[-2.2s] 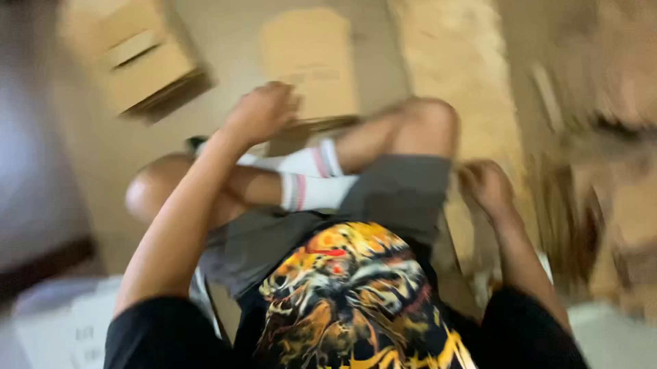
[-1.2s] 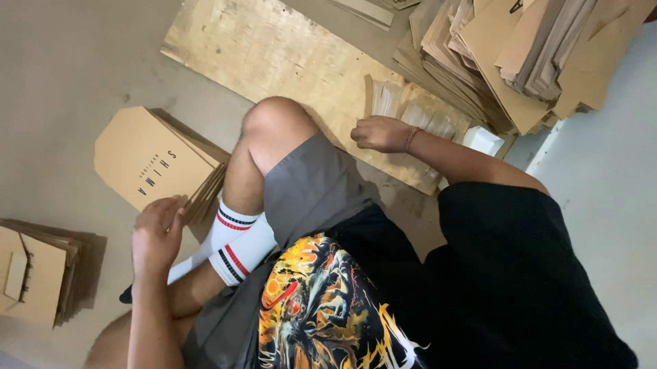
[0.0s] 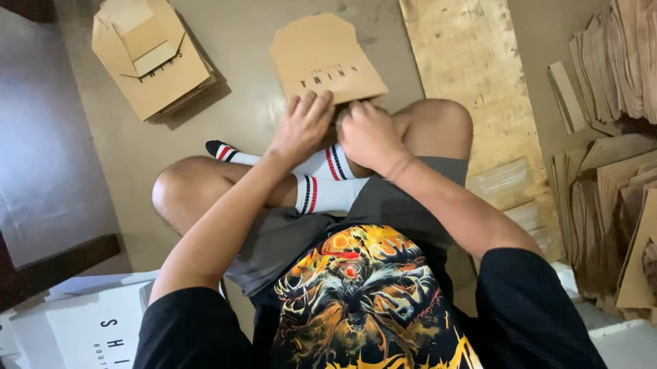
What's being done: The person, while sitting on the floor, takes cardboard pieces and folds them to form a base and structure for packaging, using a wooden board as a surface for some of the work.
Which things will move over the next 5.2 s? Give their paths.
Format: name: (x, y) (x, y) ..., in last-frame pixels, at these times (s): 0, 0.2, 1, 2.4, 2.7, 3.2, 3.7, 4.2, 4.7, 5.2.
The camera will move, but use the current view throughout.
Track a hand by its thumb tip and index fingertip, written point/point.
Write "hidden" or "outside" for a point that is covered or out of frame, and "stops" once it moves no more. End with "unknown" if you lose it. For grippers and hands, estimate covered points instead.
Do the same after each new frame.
brown SHIMA paper bag: (326, 59) (323, 57) (317, 63) (325, 38) (333, 59) (341, 62) (323, 66) (319, 59) (316, 62) (313, 63)
cardboard strip: hidden hidden hidden hidden hidden hidden (502, 84) (342, 113) hidden hidden
left hand: (321, 112)/(331, 102) (308, 111)/(317, 99) (317, 129)/(306, 123) (302, 94)/(280, 67) (313, 134)/(310, 114) (338, 131)/(328, 90) (308, 117)/(311, 113) (306, 110)/(314, 95) (307, 121)/(313, 116) (302, 126)/(307, 127)
right hand: (340, 130)/(346, 125) (347, 111)/(350, 108) (340, 106)/(346, 113) (359, 84)/(362, 90) (411, 122)/(416, 127) (476, 190)/(466, 183) (497, 119)/(508, 114) (352, 129)/(351, 110) (342, 117)/(344, 119) (337, 107)/(339, 113)

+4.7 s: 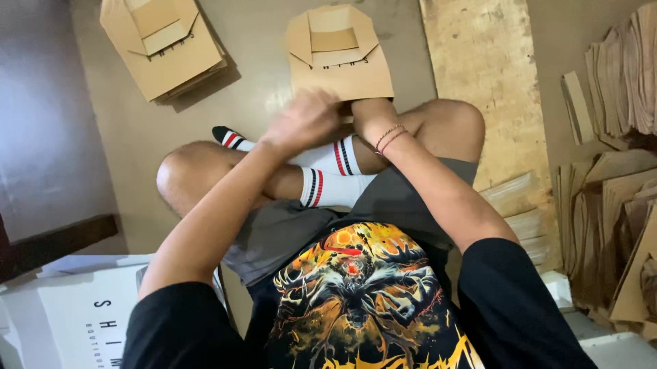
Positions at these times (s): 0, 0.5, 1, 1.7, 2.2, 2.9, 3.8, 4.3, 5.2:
brown SHIMA paper bag: (337, 55) (334, 57) (332, 58) (329, 54) (209, 17) (161, 38) stops
cardboard strip: hidden hidden hidden hidden hidden hidden (523, 177) (518, 97) hidden
left hand: (323, 115)/(330, 110) (316, 120)/(320, 121) (325, 124)/(315, 123) (284, 85)/(298, 64) (180, 61)/(159, 36) (333, 110)/(320, 75) (332, 123)/(329, 98) (318, 125)/(319, 105) (332, 109)/(336, 99)
right hand: (357, 114)/(358, 115) (354, 103)/(355, 109) (331, 126)/(364, 121) (371, 89)/(373, 59) (399, 105)/(392, 107) (481, 186)/(484, 175) (482, 199)/(484, 204) (524, 114)/(535, 102) (353, 110)/(357, 112)

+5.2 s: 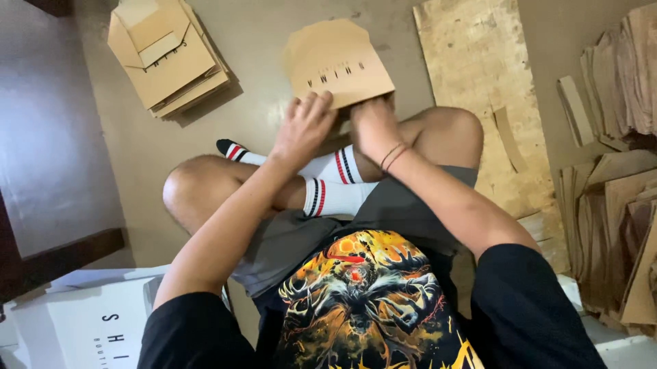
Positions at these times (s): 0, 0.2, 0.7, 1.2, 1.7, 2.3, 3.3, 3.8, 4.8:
brown SHIMA paper bag: (337, 64) (334, 64) (333, 69) (331, 64) (334, 64) (326, 67) (322, 63) (335, 61) (330, 67)
cardboard strip: (508, 139) (508, 139) (508, 139) (508, 139) (508, 139) (508, 139) (379, 101) hidden hidden
left hand: (331, 119)/(335, 110) (317, 115)/(315, 113) (321, 139)/(320, 129) (324, 126)/(314, 121) (309, 97)/(310, 78) (341, 135)/(329, 103) (311, 108)/(318, 91) (324, 112)/(336, 102) (325, 129)/(316, 126)
right hand: (352, 119)/(357, 121) (363, 120)/(365, 126) (358, 112)/(362, 118) (340, 121)/(340, 118) (378, 86)/(371, 76) (434, 88)/(432, 88) (409, 116)/(411, 83) (356, 110)/(352, 105) (338, 115)/(353, 114)

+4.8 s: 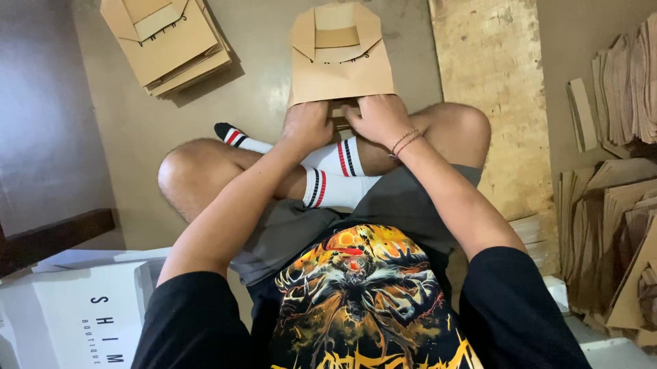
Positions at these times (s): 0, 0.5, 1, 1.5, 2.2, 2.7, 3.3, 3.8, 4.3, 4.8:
brown SHIMA paper bag: (341, 55) (342, 53) (335, 62) (172, 30) (165, 39) stops
brown SHIMA paper bag: hidden hidden hidden (343, 64) (343, 64) (343, 64) (338, 58) (355, 56) (344, 57) (341, 57)
cardboard strip: hidden hidden hidden hidden hidden (517, 211) (413, 91) hidden hidden hidden
left hand: (332, 120)/(323, 116) (317, 98)/(325, 96) (295, 65)/(278, 65) (137, 57)/(138, 67) (348, 123)/(357, 108) (348, 124)/(351, 114) (324, 111)/(320, 110) (342, 112)/(348, 105) (341, 132)/(346, 127) (333, 119)/(323, 116)
right hand: (349, 108)/(363, 107) (375, 84)/(366, 61) (373, 100)/(369, 96) (500, 123)/(496, 123) (492, 222)/(488, 218) (490, 231)/(495, 248) (450, 116)/(449, 94) (359, 127)/(363, 118) (362, 108)/(363, 111) (364, 106)/(366, 107)

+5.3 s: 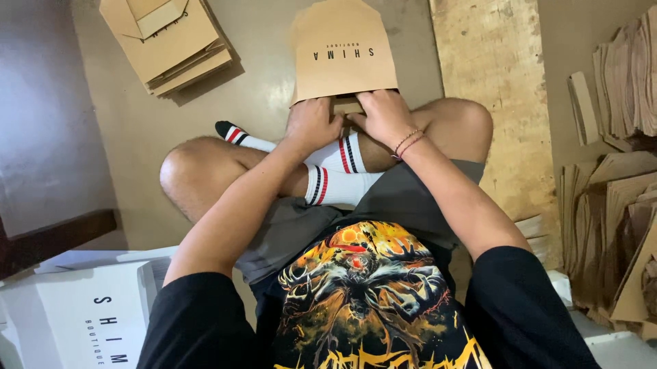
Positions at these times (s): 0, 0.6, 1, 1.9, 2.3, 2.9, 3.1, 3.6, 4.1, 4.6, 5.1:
brown SHIMA paper bag: (343, 53) (349, 43) (342, 56) (344, 58) (343, 61) (334, 59) (337, 58) (337, 55) (335, 41) (340, 48) (331, 53)
cardboard strip: hidden hidden hidden hidden hidden (499, 160) (523, 142) (525, 138) (395, 104) hidden hidden
cardboard strip: hidden hidden hidden hidden hidden hidden (504, 144) (511, 102) stops
left hand: (344, 113)/(329, 109) (309, 88)/(316, 90) (324, 94)/(324, 81) (340, 127)/(341, 105) (338, 126)/(339, 102) (327, 123)/(325, 105) (325, 118)/(328, 98) (327, 116)/(328, 97) (320, 93)/(327, 80) (320, 108)/(328, 99) (317, 119)/(321, 114)
right hand: (353, 114)/(364, 105) (376, 79)/(385, 52) (381, 86)/(382, 93) (500, 226)/(487, 219) (495, 239)/(499, 250) (477, 189)/(476, 188) (516, 163)/(525, 160) (505, 159)/(510, 158) (425, 121)/(428, 91) (363, 106)/(366, 106) (356, 100)/(358, 102)

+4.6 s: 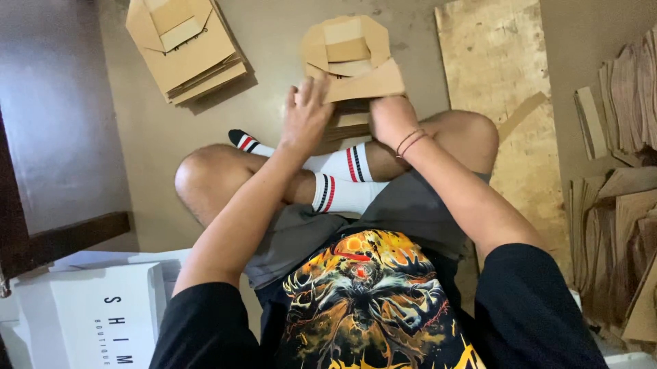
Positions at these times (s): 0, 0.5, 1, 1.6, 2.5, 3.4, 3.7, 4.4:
brown SHIMA paper bag: (351, 59) (342, 64) (340, 63) (358, 53) (183, 45) (176, 39) stops
brown SHIMA paper bag: hidden hidden hidden (351, 82) (351, 82) (351, 82) (348, 62) (344, 57)
cardboard strip: (521, 113) (521, 113) (521, 113) (521, 113) hidden (532, 97) (408, 82) hidden
left hand: (331, 115)/(339, 107) (327, 127)/(332, 122) (329, 124)/(328, 121) (321, 88)/(310, 82) (169, 77)/(162, 85) (340, 127)/(330, 95) (324, 117)/(327, 113) (316, 100)/(320, 100)
right hand: (372, 114)/(375, 115) (366, 109)/(367, 111) (343, 129)/(364, 115) (386, 77)/(393, 64) (513, 108)/(515, 105) (513, 124)/(525, 107) (447, 116)/(451, 89) (369, 113)/(377, 115)

